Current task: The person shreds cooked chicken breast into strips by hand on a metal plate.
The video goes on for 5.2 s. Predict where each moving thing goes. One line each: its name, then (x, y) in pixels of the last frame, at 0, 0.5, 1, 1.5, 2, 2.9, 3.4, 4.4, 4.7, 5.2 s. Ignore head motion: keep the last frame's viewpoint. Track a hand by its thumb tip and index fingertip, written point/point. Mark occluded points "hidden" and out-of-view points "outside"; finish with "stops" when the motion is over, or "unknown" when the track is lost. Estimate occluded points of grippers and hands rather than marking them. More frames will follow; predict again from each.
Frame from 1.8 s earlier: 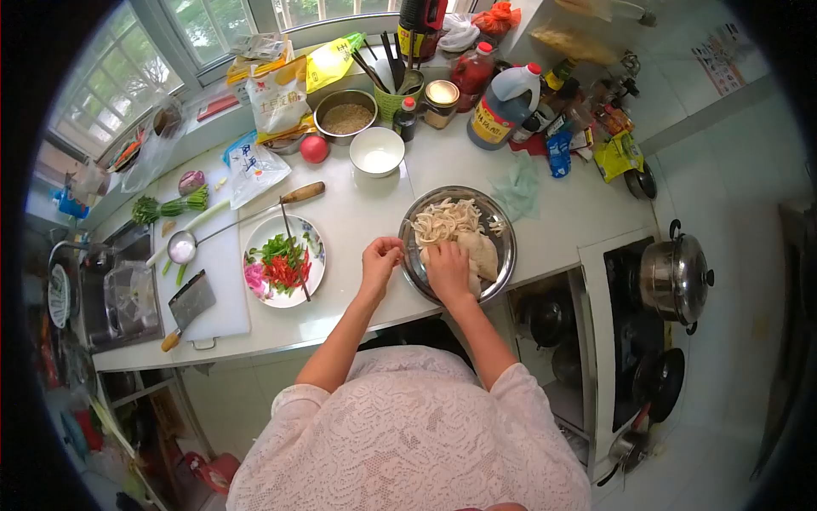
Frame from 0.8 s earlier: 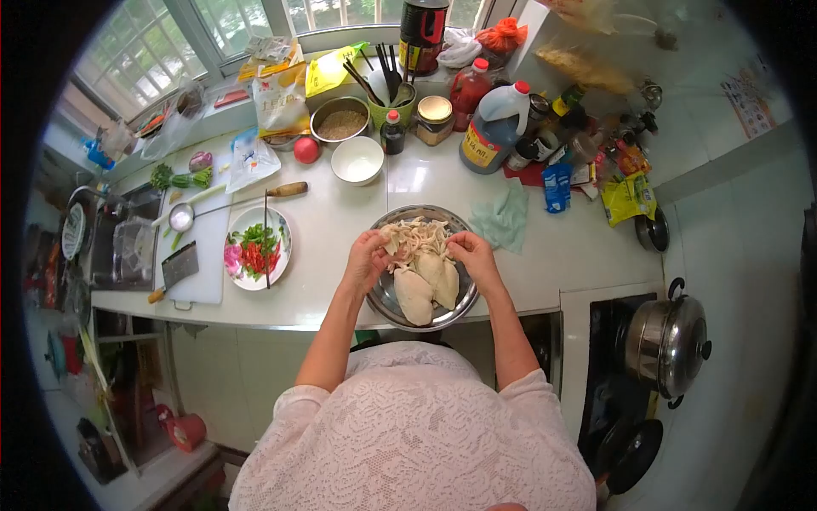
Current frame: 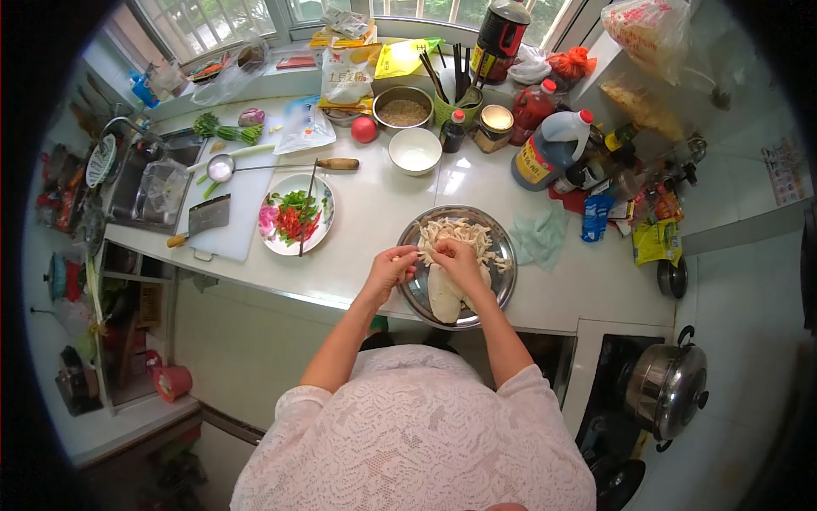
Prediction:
small piece of cooked chicken: (423, 252) (445, 257) (432, 244) (459, 249) (467, 258) (471, 259) (470, 256) (461, 252) (468, 255) (456, 242)
left hand: (414, 252)/(416, 252) (451, 259)/(450, 261) (437, 230)/(438, 239) (457, 251)/(460, 245) (460, 258)/(468, 253) (451, 254)/(451, 246) (467, 245)/(468, 249) (454, 241)/(466, 244) (460, 243)/(474, 244) (449, 239)/(460, 229)
right hand: (434, 256)/(436, 252) (457, 260)/(460, 258) (486, 252)/(487, 250) (465, 256)/(468, 245) (476, 261)/(477, 251) (482, 260)/(476, 252) (474, 264)/(482, 261) (466, 258)/(468, 262) (475, 256)/(475, 261) (478, 251)/(483, 251)

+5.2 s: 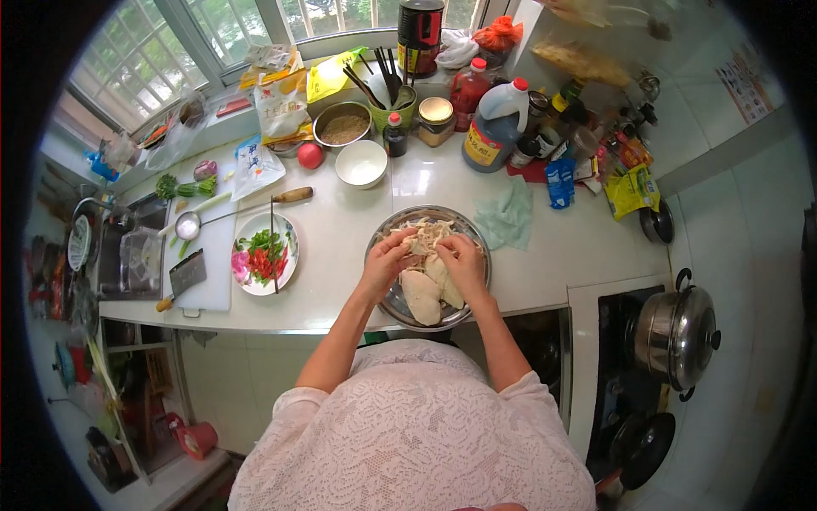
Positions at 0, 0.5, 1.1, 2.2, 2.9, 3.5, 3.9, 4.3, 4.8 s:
small piece of cooked chicken: (415, 245) (413, 250) (419, 250) (409, 254) (416, 257) (401, 259) (413, 268) (416, 265) (407, 259)
left hand: (407, 244)/(416, 231) (407, 247)/(417, 238) (423, 253)/(424, 249) (400, 249)/(404, 239) (416, 255)/(417, 248) (393, 251)/(404, 248) (409, 266)/(418, 261) (408, 261)/(412, 257) (401, 250)/(406, 248)
right hand: (440, 249)/(445, 247) (421, 255)/(425, 251) (429, 248)/(434, 248) (434, 246)/(434, 241) (420, 254)/(424, 253) (441, 250)/(444, 246) (420, 270)/(423, 262) (423, 263)/(424, 262) (437, 249)/(439, 248)

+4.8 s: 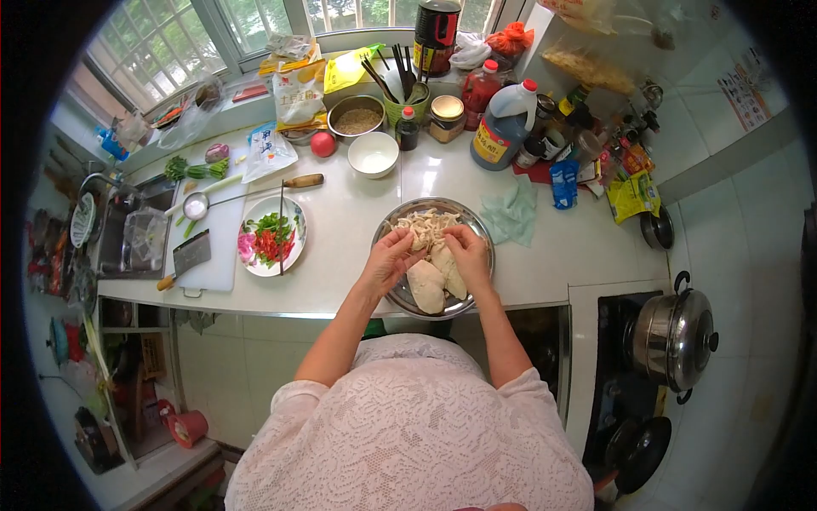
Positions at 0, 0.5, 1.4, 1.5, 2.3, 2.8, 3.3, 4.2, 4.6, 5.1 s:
left hand: (410, 233)/(415, 233) (395, 226)/(406, 225) (413, 238)/(414, 239) (408, 236)/(410, 236) (413, 239)/(414, 235) (405, 236)/(406, 232) (400, 237)/(402, 234) (408, 242)/(407, 233) (430, 247)/(428, 232) (418, 240)/(420, 236)
right hand: (444, 236)/(446, 235) (446, 229)/(445, 227) (429, 240)/(429, 238) (437, 238)/(435, 238) (419, 237)/(422, 240) (440, 234)/(440, 235) (428, 235)/(427, 236) (447, 223)/(441, 224) (447, 220)/(433, 221) (430, 238)/(430, 236)

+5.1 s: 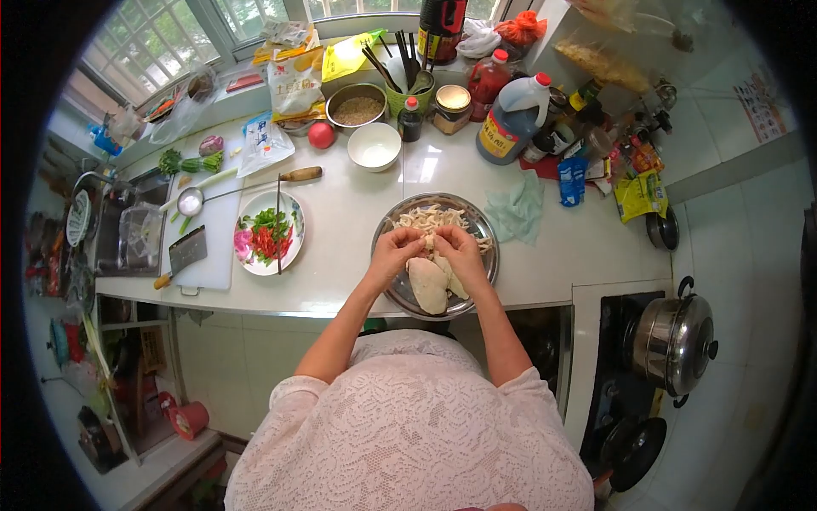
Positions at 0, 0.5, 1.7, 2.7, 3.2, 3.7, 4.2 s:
small piece of cooked chicken: (429, 240) (411, 237) (425, 239) (428, 239) (424, 240) (428, 244) (426, 231)
left hand: (422, 241)/(424, 237) (408, 232)/(408, 229) (421, 239)/(421, 237) (425, 245)/(423, 241) (417, 240)/(419, 233) (433, 252)/(429, 242) (424, 237)/(420, 234)
right hand: (435, 240)/(434, 237) (455, 228)/(455, 230) (426, 241)/(430, 241) (432, 244)/(436, 240) (449, 236)/(444, 231) (437, 246)/(435, 230) (433, 231)/(432, 225)

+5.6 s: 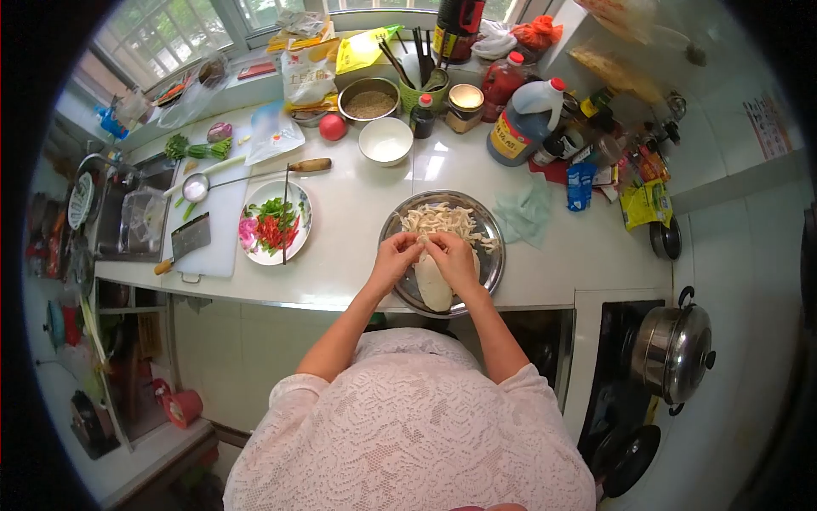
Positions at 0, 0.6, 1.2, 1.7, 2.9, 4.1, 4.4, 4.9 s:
small piece of cooked chicken: (423, 241) (441, 239) (428, 244) (441, 240) (430, 237) (438, 246) stops
left hand: (422, 244)/(423, 240) (436, 240)/(438, 239) (420, 225)/(422, 227) (440, 238)/(442, 238) (431, 239)/(434, 237) (434, 251)/(433, 248) (432, 248)/(431, 246) (432, 244)/(432, 244)
right hand: (427, 242)/(430, 239) (446, 241)/(446, 239) (441, 244)/(446, 244) (455, 234)/(453, 233) (457, 234)/(455, 236) (441, 252)/(442, 246) stops

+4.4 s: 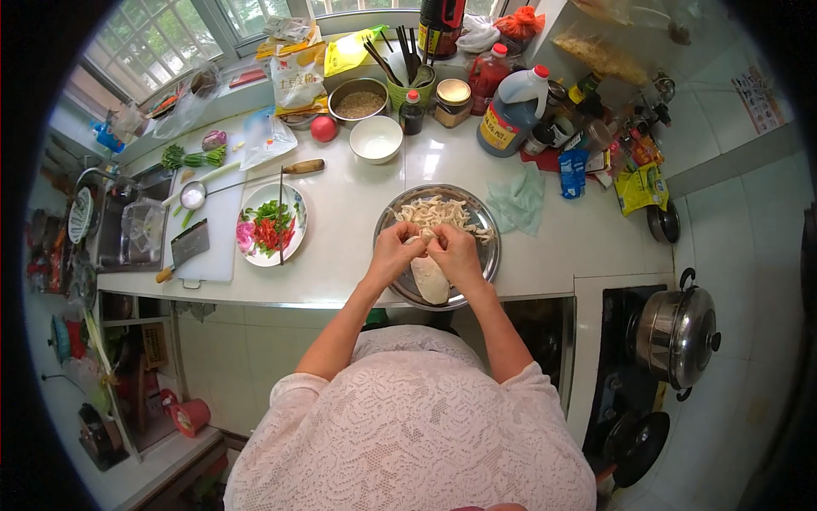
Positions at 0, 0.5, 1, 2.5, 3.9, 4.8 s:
left hand: (425, 240)/(423, 238) (425, 235)/(425, 235) (416, 230)/(417, 230) (424, 230)/(427, 213) (426, 231)/(427, 227) (426, 232)/(424, 221)
right hand: (435, 238)/(436, 234) (433, 239)/(434, 237) (447, 232)/(446, 230) (431, 237)/(430, 234) (459, 231)/(455, 227) (445, 224)/(450, 213)

